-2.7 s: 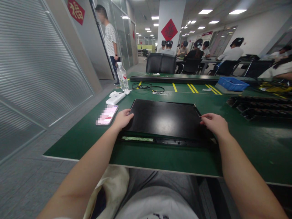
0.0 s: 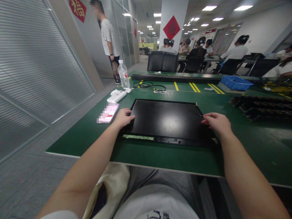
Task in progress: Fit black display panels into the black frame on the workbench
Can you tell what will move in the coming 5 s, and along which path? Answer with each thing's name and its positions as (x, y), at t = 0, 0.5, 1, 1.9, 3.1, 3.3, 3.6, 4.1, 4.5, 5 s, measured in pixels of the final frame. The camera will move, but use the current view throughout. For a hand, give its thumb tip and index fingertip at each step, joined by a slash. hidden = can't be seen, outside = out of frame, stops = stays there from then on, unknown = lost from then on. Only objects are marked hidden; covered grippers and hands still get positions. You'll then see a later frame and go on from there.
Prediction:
left hand: (134, 117)/(133, 113) (134, 117)/(133, 113) (134, 117)/(133, 114) (136, 118)/(135, 112) (132, 134)/(141, 117) (133, 134)/(141, 117) (133, 133)/(142, 119) (137, 122)/(137, 114) (133, 119)/(132, 112) (129, 119)/(131, 119)
right hand: (204, 119)/(203, 118) (204, 118)/(203, 117) (204, 118)/(203, 118) (203, 118)/(203, 117) (198, 120)/(195, 120) (198, 121)/(194, 120) (198, 121)/(195, 120) (206, 117)/(204, 116) (204, 119)/(203, 119) (206, 119)/(204, 119)

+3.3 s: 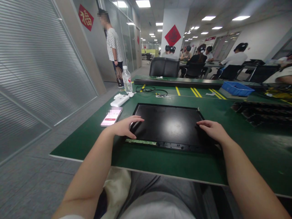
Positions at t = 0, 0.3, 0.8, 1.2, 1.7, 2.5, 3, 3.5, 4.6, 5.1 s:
black display panel: (169, 123) (168, 123) (169, 124) (169, 124) (169, 124) (167, 123) (167, 123) (167, 123) (174, 114) (181, 116)
left hand: (135, 138)/(144, 121) (135, 137)/(144, 123) (140, 127)/(139, 118) (136, 123)/(135, 116) (131, 123)/(133, 123) (134, 112)/(129, 110) (136, 113)/(133, 110) (135, 114)/(136, 111) (131, 110)/(131, 103) (132, 109)/(133, 109)
right hand: (200, 126)/(197, 125) (200, 126)/(197, 126) (209, 122)/(206, 121) (207, 124)/(205, 124) (209, 124)/(206, 125) (208, 124)/(206, 125) (208, 124)/(206, 125) (206, 125)/(204, 125) (217, 111)/(207, 114) (222, 117)/(225, 116)

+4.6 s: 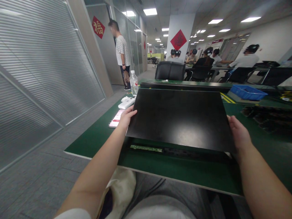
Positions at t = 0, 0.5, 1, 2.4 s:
black display panel: (180, 117) (187, 119) (227, 113) (241, 118)
left hand: (138, 112)/(138, 106) (138, 111)/(139, 111) (144, 113)/(140, 116) (140, 124)/(143, 120)
right hand: (225, 115)/(214, 117) (231, 121)/(234, 120) (247, 123)/(258, 125) (242, 132)/(259, 132)

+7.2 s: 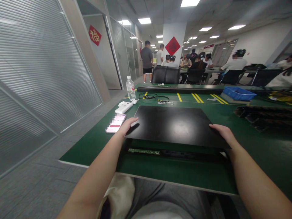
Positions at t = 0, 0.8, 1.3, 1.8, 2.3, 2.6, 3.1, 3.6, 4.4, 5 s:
black display panel: (173, 124) (171, 125) (170, 125) (167, 122) (167, 122) (167, 124) (170, 126) stops
right hand: (209, 125)/(210, 126) (205, 127)/(206, 129) (204, 127)/(205, 131) unknown

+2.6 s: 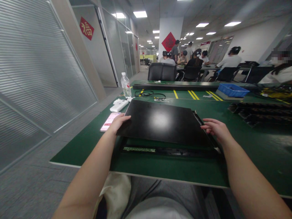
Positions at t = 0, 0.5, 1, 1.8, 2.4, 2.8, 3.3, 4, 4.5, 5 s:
black display panel: (163, 121) (166, 124) stops
left hand: (132, 117)/(129, 116) (137, 120)/(133, 120) (138, 122)/(135, 122) (139, 123)/(136, 122) (138, 123)/(136, 119) (139, 123)/(136, 120) (140, 123)/(136, 120) (139, 123)/(136, 120) (138, 123)/(135, 118) (136, 122)/(135, 117)
right hand: (203, 124)/(202, 121) (205, 124)/(204, 123) (206, 125)/(204, 123) (206, 124)/(205, 124) (206, 124)/(204, 125) stops

